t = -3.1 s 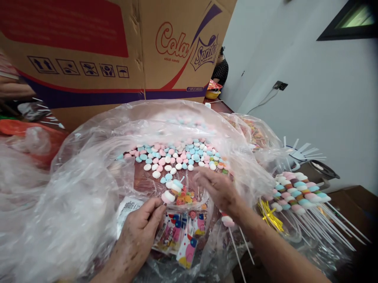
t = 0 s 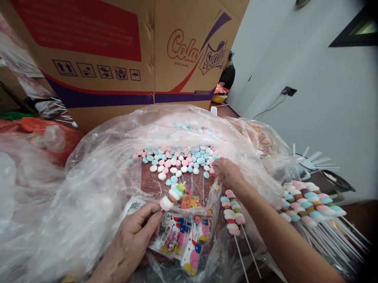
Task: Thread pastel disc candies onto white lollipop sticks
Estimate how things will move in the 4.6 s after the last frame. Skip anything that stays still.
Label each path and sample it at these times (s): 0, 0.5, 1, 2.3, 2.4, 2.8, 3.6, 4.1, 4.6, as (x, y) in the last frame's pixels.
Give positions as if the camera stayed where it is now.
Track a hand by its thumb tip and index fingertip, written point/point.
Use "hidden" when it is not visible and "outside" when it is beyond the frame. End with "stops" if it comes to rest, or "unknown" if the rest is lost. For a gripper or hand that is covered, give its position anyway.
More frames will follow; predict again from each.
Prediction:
white stick with stacked pastel candies: (171, 199) (174, 200) (174, 198) (174, 201) (173, 201) (178, 201) (184, 200) stops
blue and white disc candy pair: (175, 193) (179, 194) (179, 193) (179, 195) (179, 195) (184, 195) (188, 196) (186, 197) (184, 198)
green gummy ring: (181, 187) (185, 189) (184, 187) (185, 189) (184, 189) (190, 190) (193, 191) (189, 194) (187, 196)
pink disc candy: hidden hidden hidden (202, 187) (200, 188) (198, 188) (198, 187) (192, 190) (191, 192)
left hand: (163, 210)/(158, 228) (165, 213)/(161, 229) (166, 210)/(163, 226) (165, 215)/(159, 233) (164, 215)/(159, 233) (167, 214)/(171, 218) (170, 215)/(176, 213) (172, 213)/(177, 210) (173, 212)/(174, 216)
right hand: (216, 166)/(214, 170) (214, 173)/(209, 173) (196, 157)/(189, 155) (207, 185)/(202, 185) (204, 187)/(201, 189) (201, 189)/(198, 192) (197, 187)/(196, 181) (196, 193)/(186, 184) (193, 195)/(184, 184)

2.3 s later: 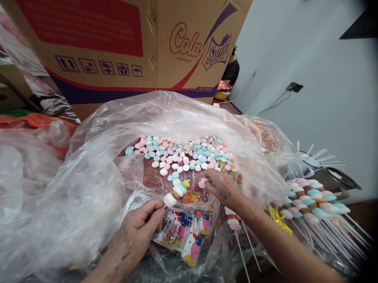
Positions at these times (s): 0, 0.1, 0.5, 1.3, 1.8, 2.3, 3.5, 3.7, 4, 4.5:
white stick with stacked pastel candies: (174, 196) (174, 196) (179, 196) (184, 195) (184, 195) (183, 196) (240, 175) (246, 176) (241, 191) (243, 198)
blue and white disc candy pair: (180, 189) (179, 190) (184, 191) (188, 191) (186, 193) (185, 193) hidden hidden hidden hidden
green gummy ring: (185, 184) (185, 184) (191, 185) (194, 187) (190, 189) (188, 191) hidden hidden hidden hidden
pink disc candy: (203, 183) (201, 184) (199, 184) (198, 182) (192, 184) (192, 186) (238, 172) (244, 173) (240, 189) (239, 187)
left hand: (166, 209)/(160, 225) (165, 209)/(160, 226) (168, 208)/(171, 212) (171, 209)/(177, 208) (173, 207)/(178, 205) (173, 206)/(175, 210) (175, 224)/(181, 215) (176, 223)/(180, 213) (174, 222)/(178, 211) (184, 231)/(193, 220)
right hand: (207, 181)/(203, 181) (205, 183)/(202, 185) (202, 185)/(198, 188) (198, 182)/(196, 177) (197, 188)/(187, 179) (194, 190)/(184, 179) (239, 176)/(232, 176) (245, 178)/(238, 177) (243, 191)/(240, 193) (212, 209)/(212, 213)

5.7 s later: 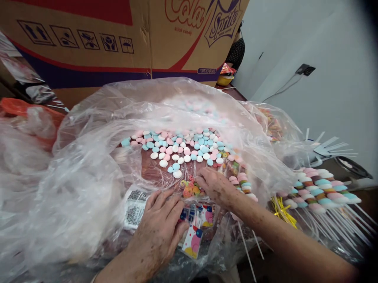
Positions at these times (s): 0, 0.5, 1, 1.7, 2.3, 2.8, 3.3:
handful of colorful gummy rings: (191, 189) (192, 188) (193, 187) (206, 173) (190, 178) (158, 176) (19, 170)
left hand: (186, 217)/(188, 205) (182, 217)/(189, 211) (181, 216)/(188, 215) (182, 218)/(189, 214) (182, 221)/(190, 214) (5, 244)/(15, 218) outside
right hand: (196, 176)/(198, 181) (178, 190)/(183, 178) (187, 184)/(184, 181) (199, 167)/(200, 170) (183, 175)/(188, 175) unknown

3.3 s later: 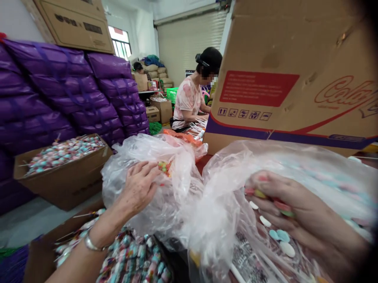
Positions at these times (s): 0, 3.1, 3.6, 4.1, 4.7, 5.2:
right hand: (251, 184)/(258, 193) outside outside (297, 226)/(300, 234) (172, 161)/(164, 162) (161, 194)/(157, 198)

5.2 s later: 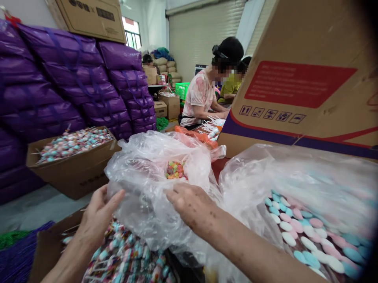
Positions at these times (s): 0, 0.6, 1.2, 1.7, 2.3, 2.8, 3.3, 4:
clear plastic bag of gummies: (159, 185) (155, 186) hidden hidden (184, 192) stops
blue disc candy: hidden hidden hidden (312, 263) (312, 263) (312, 263) (312, 263) (301, 256)
left hand: (123, 188)/(117, 184) (125, 181)/(114, 170) unknown
right hand: (177, 202)/(171, 205) (177, 177)/(172, 177) outside/(370, 249) unknown

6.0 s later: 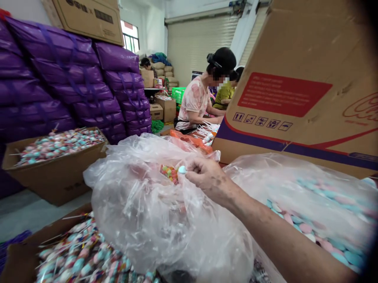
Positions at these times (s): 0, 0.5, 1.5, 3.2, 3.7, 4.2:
right hand: (184, 173)/(190, 176) (222, 183)/(214, 179) unknown

